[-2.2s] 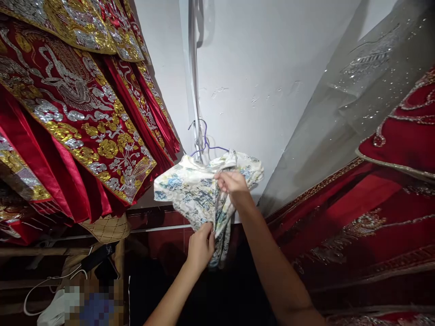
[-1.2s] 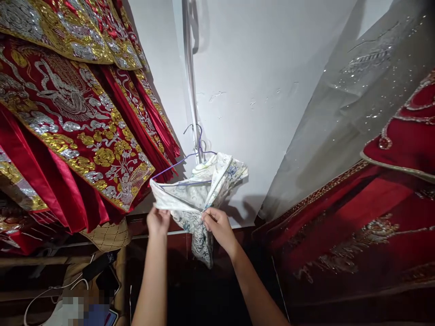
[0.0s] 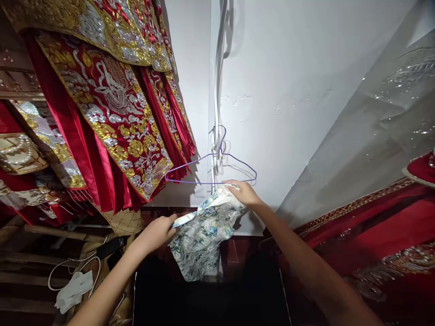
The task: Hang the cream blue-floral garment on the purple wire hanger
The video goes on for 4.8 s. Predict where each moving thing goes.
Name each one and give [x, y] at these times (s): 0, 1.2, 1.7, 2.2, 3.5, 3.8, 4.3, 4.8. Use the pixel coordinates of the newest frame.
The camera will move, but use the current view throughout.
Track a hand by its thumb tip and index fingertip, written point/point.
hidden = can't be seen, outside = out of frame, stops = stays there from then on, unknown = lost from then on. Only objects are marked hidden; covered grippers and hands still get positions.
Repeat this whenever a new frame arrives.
cream blue-floral garment: [203, 231] [213, 216] [224, 216] [221, 218] [195, 248] [203, 219] [226, 207] [215, 199]
purple wire hanger: [214, 163] [231, 170] [227, 164] [221, 159] [202, 185] [200, 157] [222, 165] [215, 160]
left hand: [175, 227]/[178, 226] [194, 172]/[200, 162] [191, 162]/[193, 165] [190, 166]/[194, 163] [201, 201]/[199, 207] [198, 143]/[193, 152] [220, 156]/[213, 164] [206, 217]/[211, 214]
right hand: [228, 187]/[224, 184] [240, 204]/[237, 195] [274, 178]/[271, 186] [268, 177]/[255, 178] [251, 241]/[241, 235] [261, 230]/[251, 230] [225, 218]/[221, 233] [220, 221]/[219, 231]

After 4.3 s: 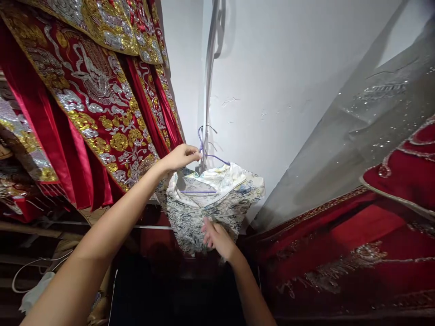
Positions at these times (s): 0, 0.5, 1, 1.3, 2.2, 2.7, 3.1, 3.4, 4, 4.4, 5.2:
cream blue-floral garment: [207, 206] [198, 199] [196, 206] [199, 205] [192, 200] [198, 206] [201, 237] [201, 236] [192, 222] [214, 236] [201, 229]
purple wire hanger: [204, 165] [196, 159] stops
left hand: [205, 156]/[197, 164] [188, 216]/[193, 213] [199, 230]/[200, 227] [200, 227]/[201, 230] [187, 173]/[188, 173] unknown
right hand: [206, 217]/[202, 232] [202, 220]/[201, 230] [197, 222]/[196, 233] [201, 188]/[199, 196] [198, 186]/[197, 194] [204, 219]/[205, 233] unknown

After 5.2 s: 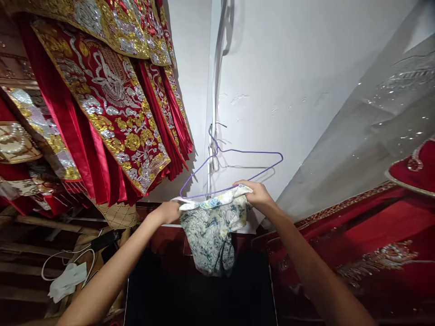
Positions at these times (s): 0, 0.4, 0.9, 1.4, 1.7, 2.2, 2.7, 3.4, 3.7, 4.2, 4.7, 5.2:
cream blue-floral garment: [212, 226] [195, 214] [215, 206] [214, 214] [216, 208] [194, 217] [176, 223] [210, 207] [220, 204] [209, 202] stops
purple wire hanger: [226, 167] [220, 170] [212, 155] [208, 152] [205, 152] [190, 153] [175, 193] [211, 160] stops
left hand: [185, 212]/[183, 215] [187, 173]/[192, 167] [185, 157]/[187, 155] [182, 159]/[182, 160] [190, 155]/[192, 150] [192, 162]/[195, 170] [160, 188]/[166, 184] [196, 198]/[187, 192] [198, 213]/[199, 214] [203, 226]/[205, 220] [207, 234]/[208, 225] [207, 235]/[209, 237]
right hand: [247, 196]/[234, 188] [232, 207]/[215, 194] [268, 177]/[261, 176] unknown

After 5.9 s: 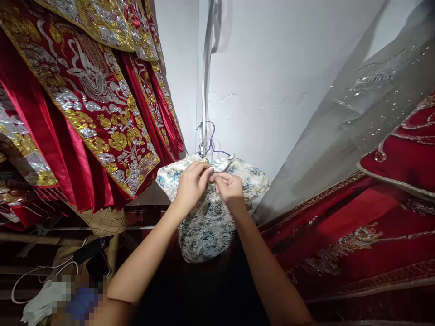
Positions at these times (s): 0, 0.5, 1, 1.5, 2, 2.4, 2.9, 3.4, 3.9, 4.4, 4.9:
cream blue-floral garment: [209, 206] [201, 198] [206, 238] [192, 227] [200, 208] [208, 208] [212, 211] [212, 215] [213, 211] [178, 227] [202, 207]
purple wire hanger: [212, 152] [212, 152] [212, 152] [212, 152] [212, 152] [222, 167] [212, 158] [210, 154] [214, 151] [173, 178] [196, 151]
right hand: [213, 177]/[210, 182] [211, 215]/[208, 222] [199, 223]/[195, 214] [206, 178]/[203, 172] [239, 185]/[239, 187] [233, 196]/[229, 195] [256, 181]/[252, 180] unknown

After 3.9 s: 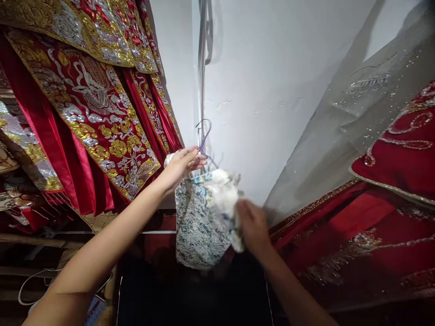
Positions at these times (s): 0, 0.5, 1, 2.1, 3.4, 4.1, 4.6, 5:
cream blue-floral garment: [205, 216] [171, 231] [198, 211] [201, 202] [199, 205] [185, 196] [191, 200] [190, 196]
purple wire hanger: [203, 158] [162, 184] [190, 157] [195, 161] stops
left hand: [197, 154]/[201, 153] [164, 180]/[160, 187] [192, 133]/[190, 144] [200, 236]/[197, 225] [195, 174]/[196, 175] [185, 172]/[183, 173] [190, 174]/[189, 177] [131, 180]/[141, 182]
right hand: [232, 203]/[227, 212] [251, 227]/[241, 223] [213, 239]/[203, 241] [204, 222]/[203, 233] [200, 176]/[198, 184] [196, 181]/[193, 186] [194, 180]/[195, 187] [194, 209]/[200, 212]

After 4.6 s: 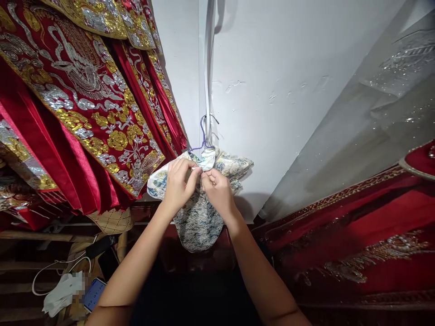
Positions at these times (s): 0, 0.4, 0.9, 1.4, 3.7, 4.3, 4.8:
cream blue-floral garment: [200, 197] [198, 192] [203, 229] [204, 221] [192, 220] [217, 220] [216, 211]
purple wire hanger: [203, 148] [203, 148] [203, 148] [203, 148] [180, 158] [219, 165] [214, 159]
left hand: [199, 169]/[197, 172] [133, 176]/[144, 177] [206, 198]/[208, 198] [182, 212]/[180, 218] [189, 161]/[195, 165] [212, 147]/[210, 144] [190, 196]/[171, 191]
right hand: [203, 175]/[204, 182] [202, 206]/[210, 209] [207, 189]/[200, 202] [219, 171]/[217, 167] [241, 217]/[224, 215] [271, 187]/[257, 189] [258, 177]/[245, 180]

